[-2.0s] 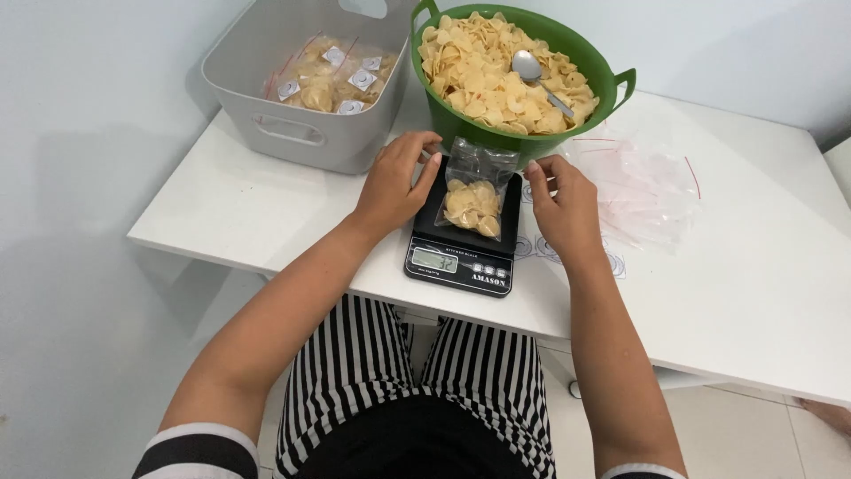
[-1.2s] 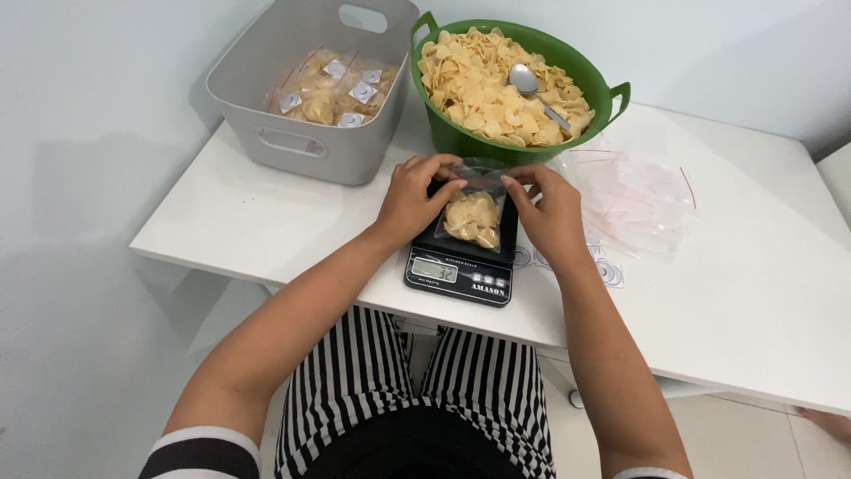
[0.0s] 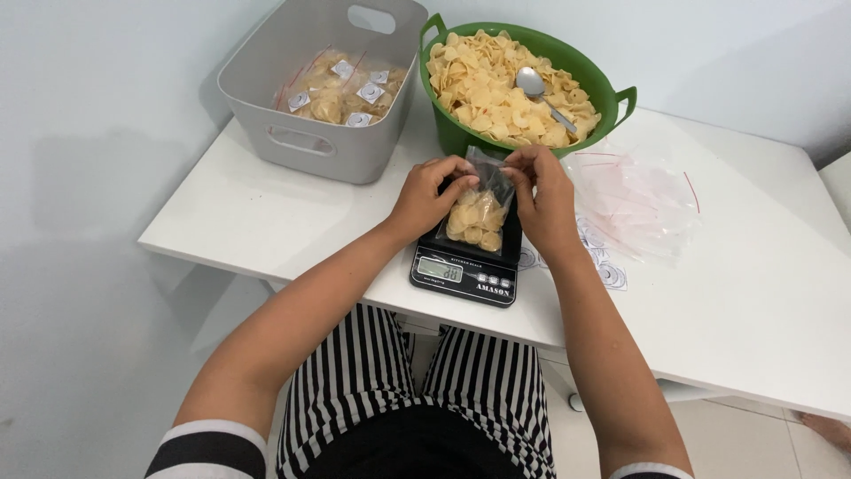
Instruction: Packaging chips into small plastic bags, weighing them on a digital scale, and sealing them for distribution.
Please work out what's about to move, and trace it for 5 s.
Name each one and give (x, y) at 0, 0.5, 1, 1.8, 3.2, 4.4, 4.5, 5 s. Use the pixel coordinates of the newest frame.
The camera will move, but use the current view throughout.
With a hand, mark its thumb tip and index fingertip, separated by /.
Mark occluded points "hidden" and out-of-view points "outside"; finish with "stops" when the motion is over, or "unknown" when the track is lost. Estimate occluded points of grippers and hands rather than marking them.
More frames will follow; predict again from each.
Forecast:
small clear zip bag of chips: (479, 206) (478, 202) (477, 206) (476, 206) (478, 205) (480, 206) (480, 207) (499, 132)
left hand: (476, 175)/(475, 173) (467, 170)/(467, 170) (470, 173)/(472, 173) (463, 183)/(459, 174) (463, 174)/(459, 170) (463, 176)/(455, 156) (473, 184)/(465, 154) (526, 116)/(523, 84)
right hand: (507, 165)/(510, 162) (508, 168)/(511, 161) (505, 172)/(508, 171) (516, 171)/(531, 168) (493, 193)/(518, 172) (519, 178)/(528, 175) (506, 182)/(522, 173) (547, 86)/(543, 91)

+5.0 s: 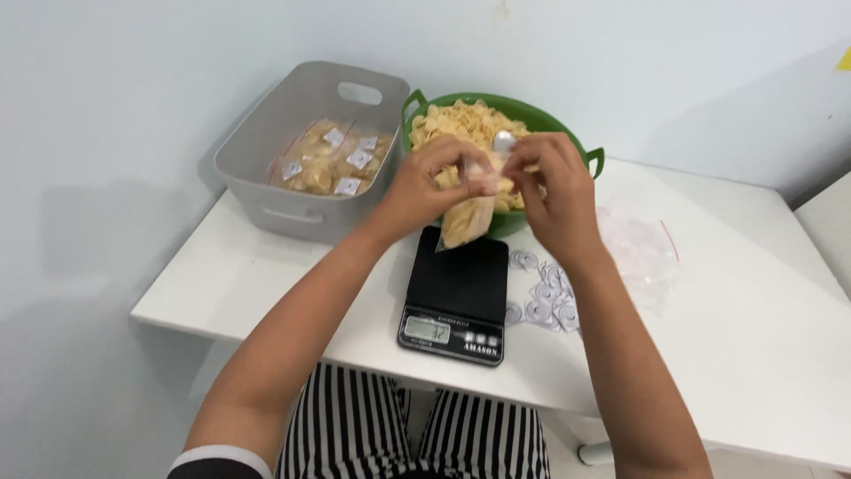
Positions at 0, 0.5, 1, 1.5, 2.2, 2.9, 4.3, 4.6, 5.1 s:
small clear zip bag of chips: (471, 206) (488, 95) (491, 111) (485, 105) stops
metal spoon: (507, 145) (507, 145) (524, 166) (529, 114) (534, 135) (579, 87) (534, 138) (540, 127) (578, 88)
left hand: (496, 190)/(491, 162) (515, 120)/(495, 71) (507, 141)/(492, 82) (506, 126)/(478, 90) (507, 118)/(470, 84) (502, 122)/(476, 91) stops
right hand: (513, 163)/(510, 167) (526, 90)/(517, 100) (540, 184)/(551, 195) (539, 99)/(536, 111) (562, 118)/(537, 128) (629, 68)/(599, 86) (567, 122)/(545, 129) (581, 115)/(557, 119) (628, 71)/(597, 86)

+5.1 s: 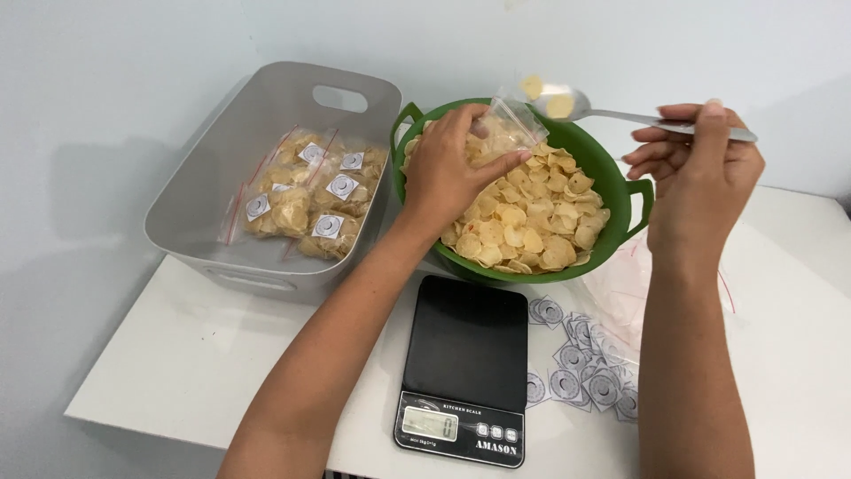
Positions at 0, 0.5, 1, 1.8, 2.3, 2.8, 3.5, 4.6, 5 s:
metal spoon: (632, 117) (625, 123) (559, 157) (581, 131) (597, 127) (583, 144) (553, 160) (600, 121) (581, 153)
right hand: (715, 103)/(661, 118) (691, 107)/(649, 120) (600, 144)/(569, 153) (637, 129)/(605, 123) (683, 109)/(625, 122) (622, 124)/(591, 141) (597, 151)/(568, 149) (680, 109)/(625, 117) (624, 131)/(596, 144)

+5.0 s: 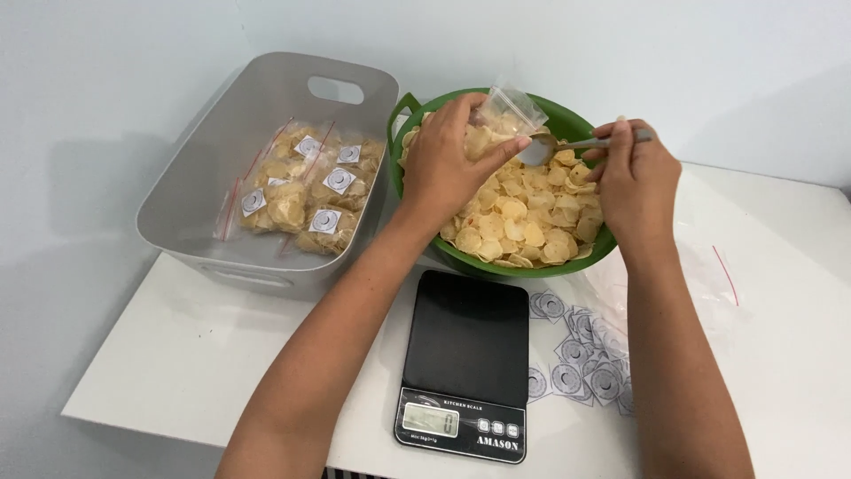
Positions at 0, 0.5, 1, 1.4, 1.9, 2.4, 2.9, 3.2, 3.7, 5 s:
small clear zip bag of chips: (500, 121) (500, 125) (499, 122) (496, 116) (491, 120) (478, 110) (480, 112) (482, 113) (501, 126) (502, 124)
metal spoon: (582, 144) (559, 157) (552, 150) (565, 134) (640, 116) (650, 188) (588, 169) (576, 163) (650, 120) (580, 159)
left hand: (526, 147)/(486, 103) (527, 146)/(486, 103) (526, 145)/(485, 102) (524, 140)/(481, 101) (516, 132)/(486, 105) (503, 118)/(474, 98) (503, 119)/(475, 97) (506, 122)/(477, 101) (525, 144)/(493, 95) (521, 142)/(492, 97)
right hand: (627, 120)/(597, 135) (601, 144)/(568, 146) (590, 143)/(563, 141) (622, 133)/(590, 128) (728, 99)/(671, 111) (712, 111)/(675, 161) (626, 124)/(595, 163) (625, 128)/(589, 155) (742, 95)/(686, 118) (615, 127)/(583, 157)

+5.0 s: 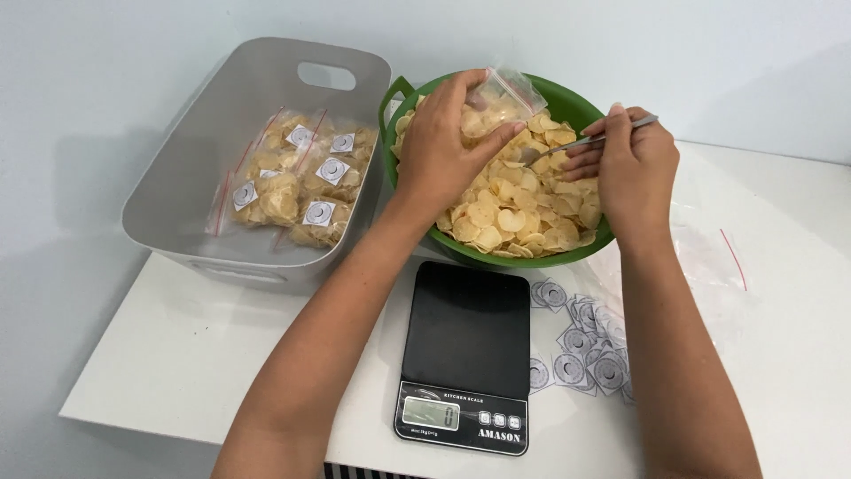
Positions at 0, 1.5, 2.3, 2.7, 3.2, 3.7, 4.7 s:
metal spoon: (581, 141) (629, 105) (567, 132) (646, 98) (628, 86) (587, 143) (631, 124)
right hand: (618, 106)/(585, 139) (685, 80)/(651, 102) (623, 110)/(592, 127) (728, 77)/(680, 97) (708, 84)/(661, 90) (642, 106)/(614, 132) (703, 86)/(657, 112)

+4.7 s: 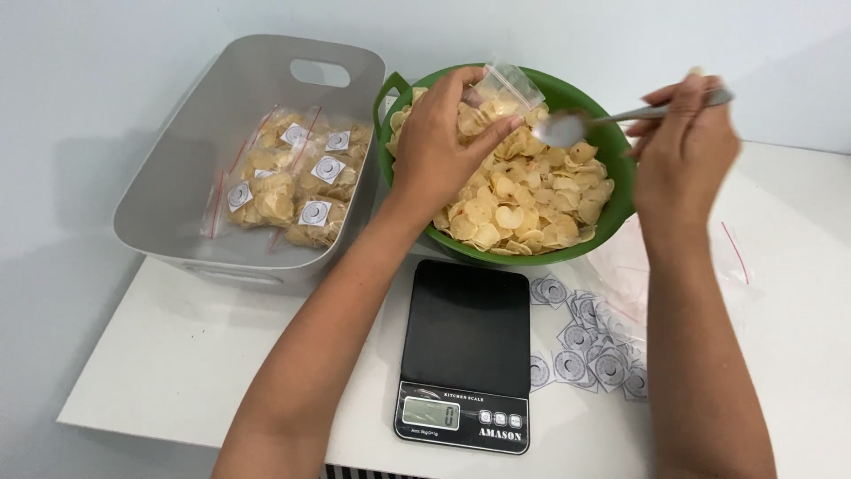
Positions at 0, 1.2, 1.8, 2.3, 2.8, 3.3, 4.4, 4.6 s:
metal spoon: (628, 116) (559, 132) (618, 89) (610, 125) (574, 137) (561, 131) (643, 76) (611, 111)
right hand: (701, 76)/(654, 104) (608, 111)/(577, 128) (699, 71)/(654, 86) (658, 83)/(635, 112) (617, 112)/(589, 130) (615, 117)/(589, 125) (728, 65)/(691, 80) (653, 90)/(641, 104)

